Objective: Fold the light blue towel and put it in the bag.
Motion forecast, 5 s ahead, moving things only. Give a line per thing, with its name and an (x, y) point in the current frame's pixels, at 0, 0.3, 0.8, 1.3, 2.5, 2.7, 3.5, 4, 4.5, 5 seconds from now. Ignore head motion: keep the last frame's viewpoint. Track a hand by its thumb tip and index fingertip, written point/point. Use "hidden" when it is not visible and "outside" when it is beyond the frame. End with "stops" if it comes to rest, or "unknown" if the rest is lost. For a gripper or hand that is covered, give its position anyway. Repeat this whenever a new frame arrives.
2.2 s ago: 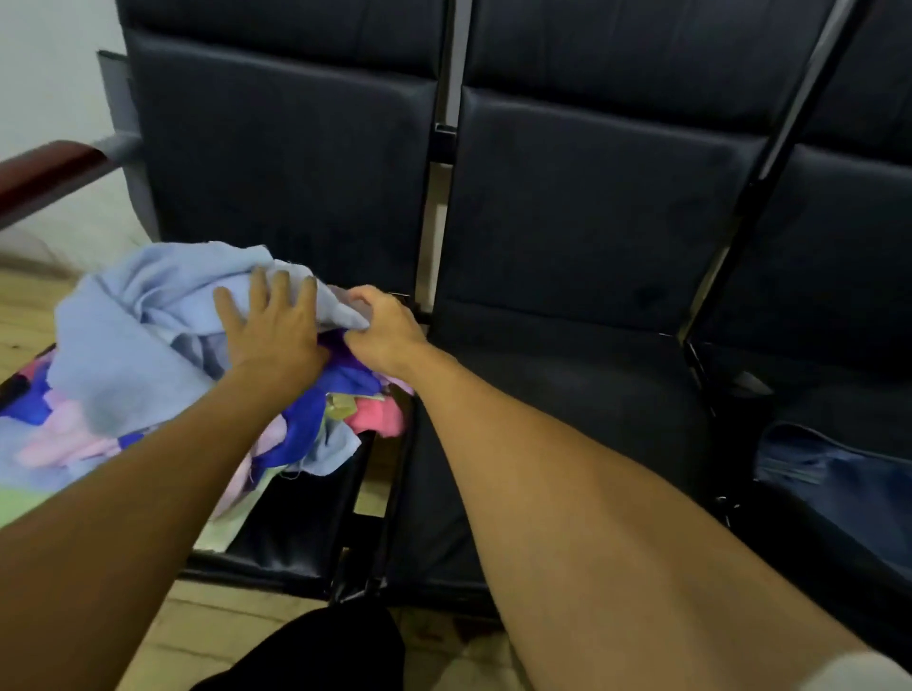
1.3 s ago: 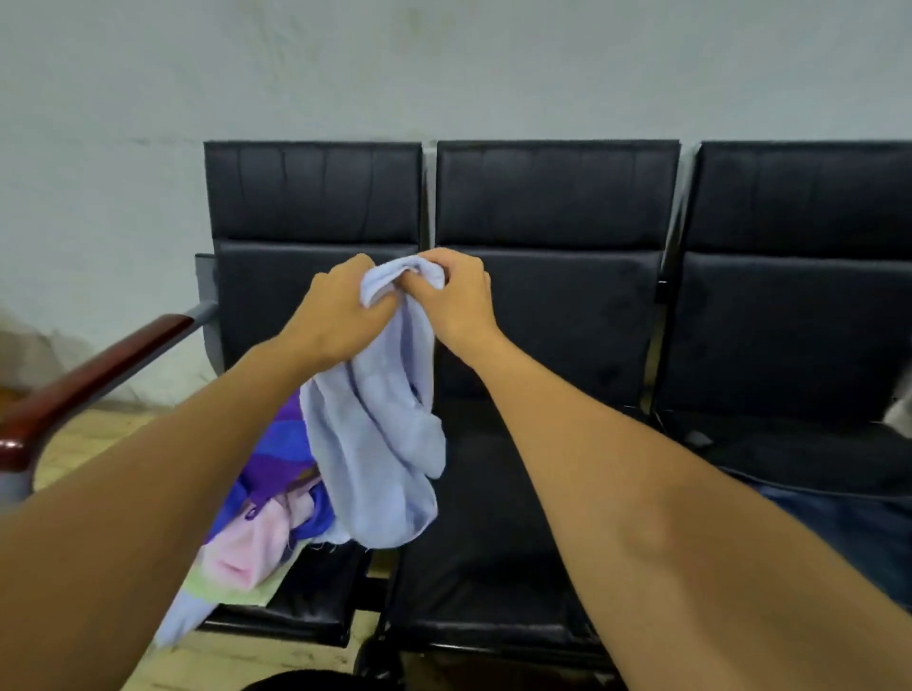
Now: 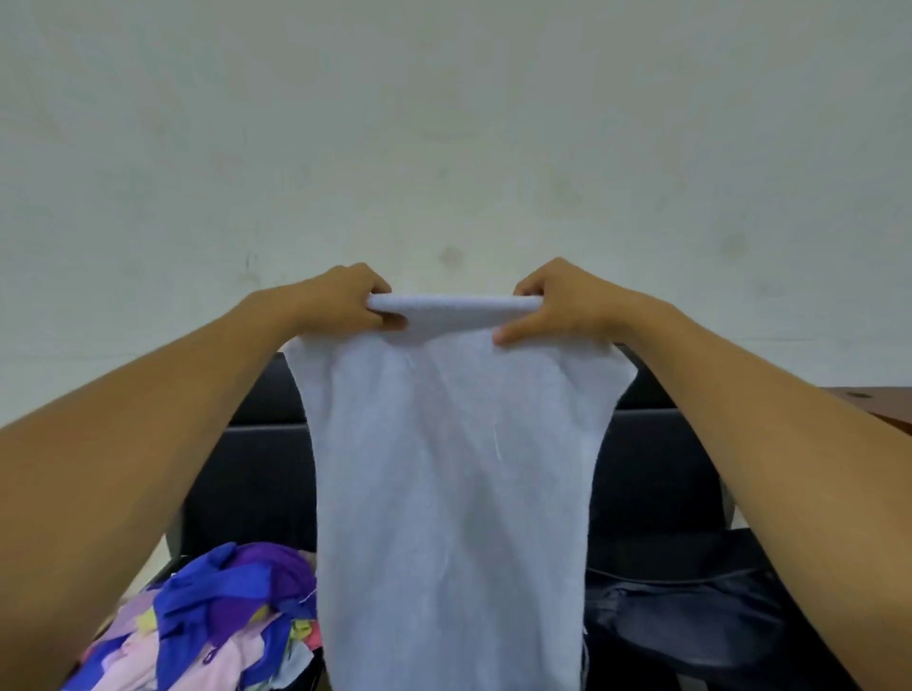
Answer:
light blue towel: (453, 492) (445, 471) (417, 480) (444, 491) (429, 469) (431, 487) (443, 493) (452, 529) (455, 654) (454, 644)
left hand: (402, 327)/(363, 330) (321, 289)/(344, 297) (367, 360)/(340, 354) (362, 337)/(349, 354) (348, 413)/(349, 423) (375, 452)/(369, 454) (368, 363)/(366, 369) (377, 535)/(367, 535) (403, 675)/(386, 675) (398, 610)/(388, 629)
right hand: (495, 336)/(529, 334) (538, 296)/(549, 317) (519, 340)/(556, 344) (523, 338)/(513, 348) (521, 407)/(519, 418) (520, 442)/(515, 452) (535, 381)/(524, 380) (529, 528)/(537, 524) (501, 644)/(527, 637) (500, 602)/(503, 598)

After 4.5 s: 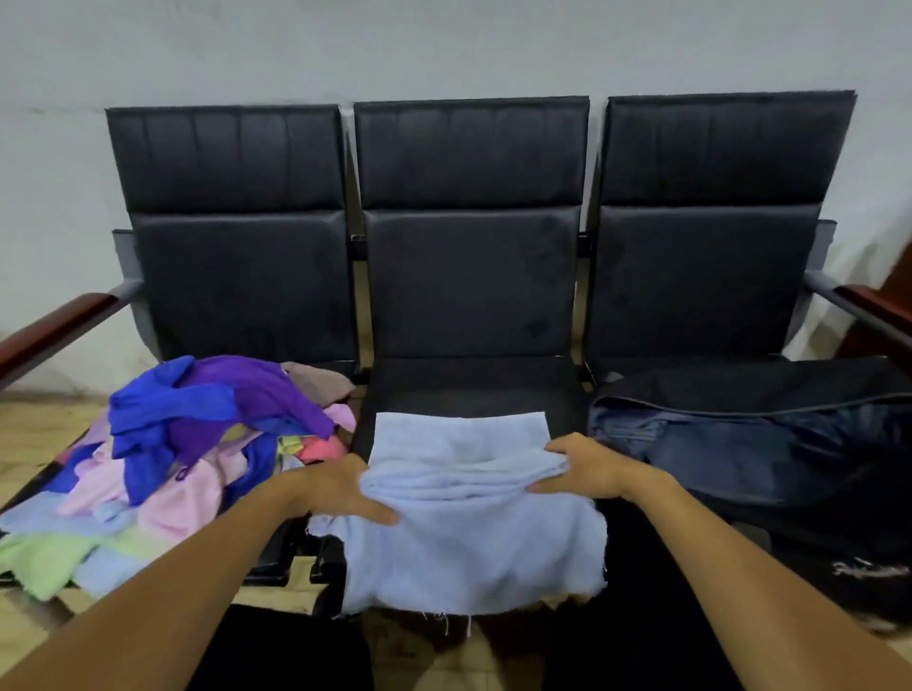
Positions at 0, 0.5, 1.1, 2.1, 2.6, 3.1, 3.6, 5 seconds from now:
light blue towel: (467, 513) (466, 495) (467, 505) (461, 483) (462, 486) (461, 483) (462, 483) (466, 503)
left hand: (400, 525)/(383, 512) (398, 438)/(387, 457) (404, 419)/(403, 429) (387, 421)/(383, 415) (382, 423)/(384, 421) (398, 439)/(397, 435) (396, 432)/(393, 427) (372, 444)/(371, 441)
right hand: (523, 490)/(555, 482) (519, 433)/(524, 430) (526, 434)/(530, 440) (538, 426)/(541, 416) (529, 437)/(540, 419) (505, 435)/(511, 433) (525, 428)/(522, 424) (557, 421)/(559, 422)

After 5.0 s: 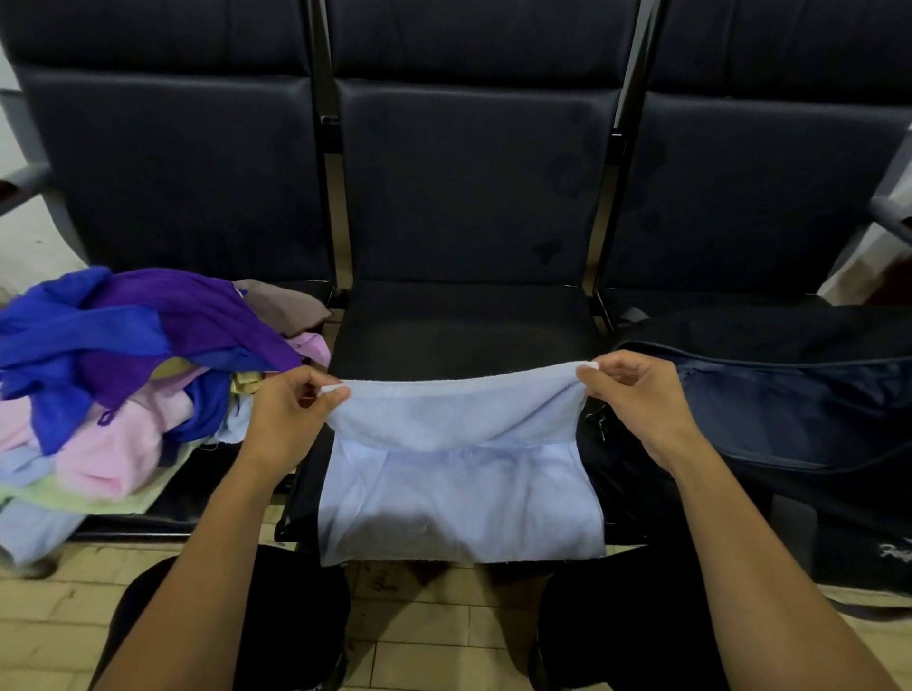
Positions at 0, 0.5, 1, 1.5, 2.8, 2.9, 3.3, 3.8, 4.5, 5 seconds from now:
light blue towel: (462, 467) (463, 468) (473, 458) (474, 457) (457, 443) (458, 439) (466, 443) (456, 446) (459, 452) (472, 438)
left hand: (344, 390)/(342, 388) (332, 408)/(330, 407) (342, 401)/(359, 393) (345, 393)/(361, 371) (305, 341)/(310, 344) (316, 332)/(324, 334) (392, 343)/(399, 333) (443, 359)/(453, 344) (455, 364)/(452, 355) (449, 387)/(436, 394)
right hand: (581, 372)/(584, 372) (605, 387)/(611, 386) (630, 362)/(633, 364) (631, 355)/(636, 356) (603, 334)/(596, 329) (603, 334)/(598, 333) (545, 336)/(543, 336) (460, 354)/(451, 346) (465, 362)/(451, 363) (495, 352)/(490, 342)

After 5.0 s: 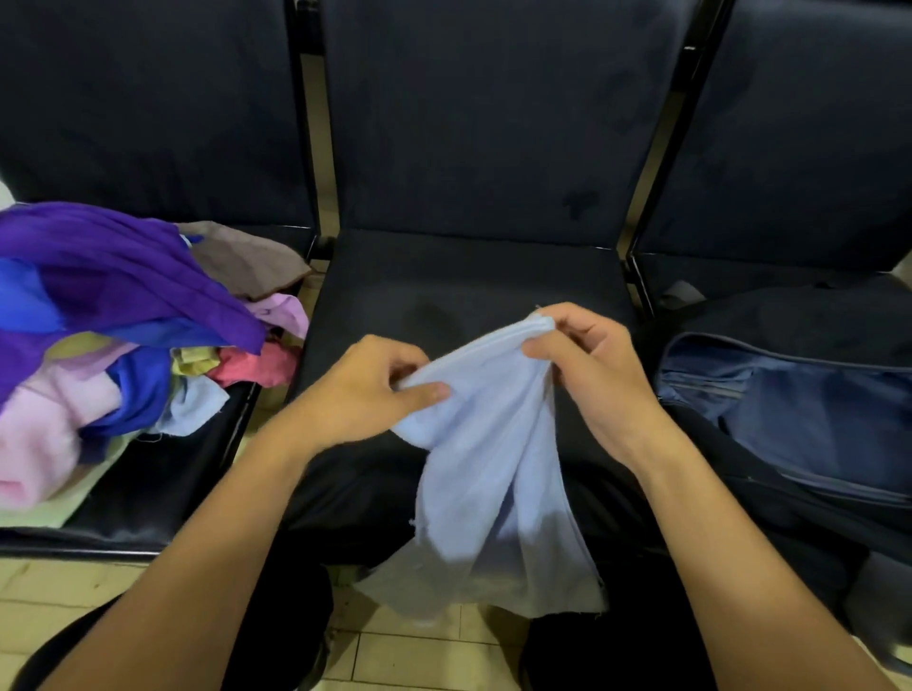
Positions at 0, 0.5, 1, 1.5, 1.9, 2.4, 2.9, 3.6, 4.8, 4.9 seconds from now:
light blue towel: (487, 467) (430, 462) (425, 469) (396, 457) (396, 536) outside (505, 610) (431, 592) (412, 531) (408, 528)
left hand: (458, 391)/(440, 399) (425, 348)/(445, 355) (419, 372)/(426, 377) (391, 341)/(418, 347) (328, 361)/(364, 366) (295, 422)/(373, 412) (428, 472)/(470, 462) (359, 439)/(380, 430) (319, 422)/(338, 384) (316, 420)/(335, 385)
right hand: (523, 348)/(520, 338) (517, 354)/(503, 356) (516, 357)/(496, 364) (469, 447)/(450, 441) (480, 418)/(447, 421) (536, 442)/(482, 445) (592, 376)/(525, 374) (499, 426)/(474, 438) (537, 396)/(501, 390) (537, 405)/(501, 383)

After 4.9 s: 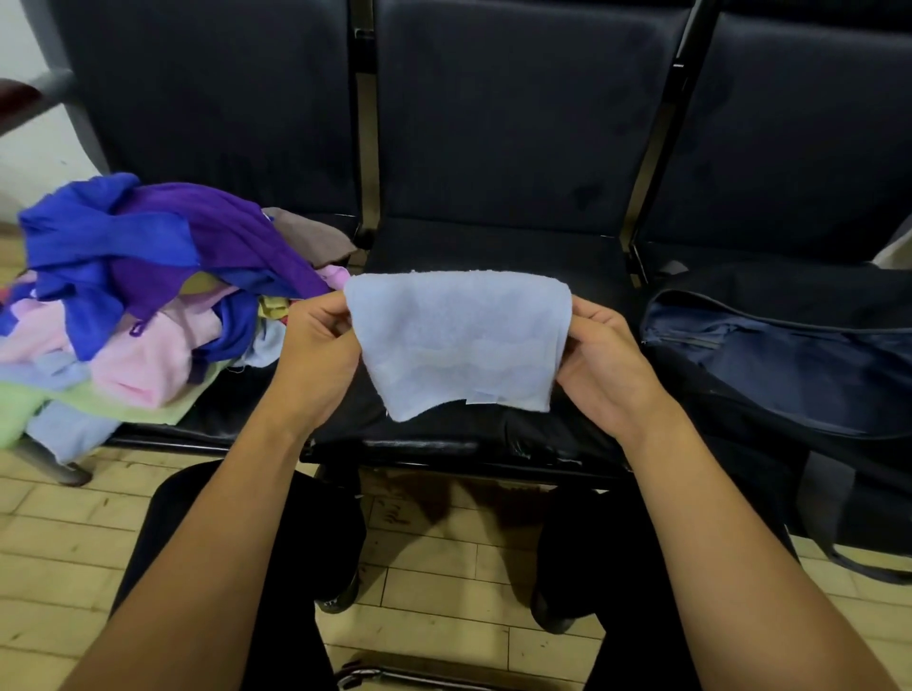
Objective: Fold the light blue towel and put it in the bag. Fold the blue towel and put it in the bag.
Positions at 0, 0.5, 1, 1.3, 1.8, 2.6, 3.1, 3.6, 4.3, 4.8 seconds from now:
light blue towel: (459, 341) (459, 347) (487, 363) (548, 349) (756, 394) (838, 409) (838, 391) (857, 394) (857, 394) hidden
left hand: (386, 316)/(401, 290) (362, 298)/(390, 286) (463, 342)/(440, 274) (546, 320)/(522, 254) (782, 354)/(770, 288) (866, 398)/(866, 344) (866, 393)/(842, 362) (750, 326)/(748, 334) (386, 343)/(393, 334) (311, 311)/(298, 283)
right hand: (541, 313)/(515, 296) (533, 320)/(524, 296) (547, 329)/(557, 279) (626, 304)/(633, 270) (886, 365)/(883, 346) outside outside (791, 316)/(814, 299) (475, 276)/(474, 279) (324, 312)/(313, 281)

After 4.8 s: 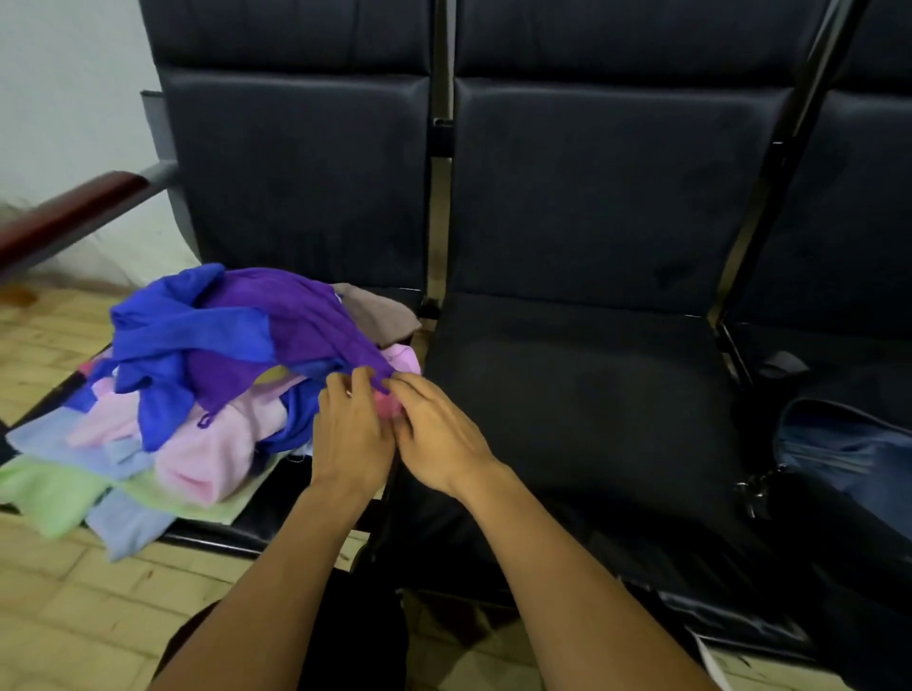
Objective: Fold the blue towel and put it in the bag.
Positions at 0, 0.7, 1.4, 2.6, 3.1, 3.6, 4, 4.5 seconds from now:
blue towel: (174, 339) (174, 339) (174, 339) (174, 339) (201, 347) (249, 365) (367, 376) (575, 469)
left hand: (379, 409)/(368, 377) (265, 373)/(233, 315) (288, 397)/(307, 364) (262, 381)/(235, 333) (251, 372)/(258, 368) (391, 370)/(401, 362) (541, 373)/(551, 330) (626, 387)/(632, 390)
right hand: (394, 413)/(384, 376) (284, 423)/(267, 371) (300, 422)/(307, 351) (313, 400)/(305, 363) (277, 423)/(282, 353) (357, 376)/(354, 384) (551, 345)/(543, 351) (655, 359)/(648, 375)

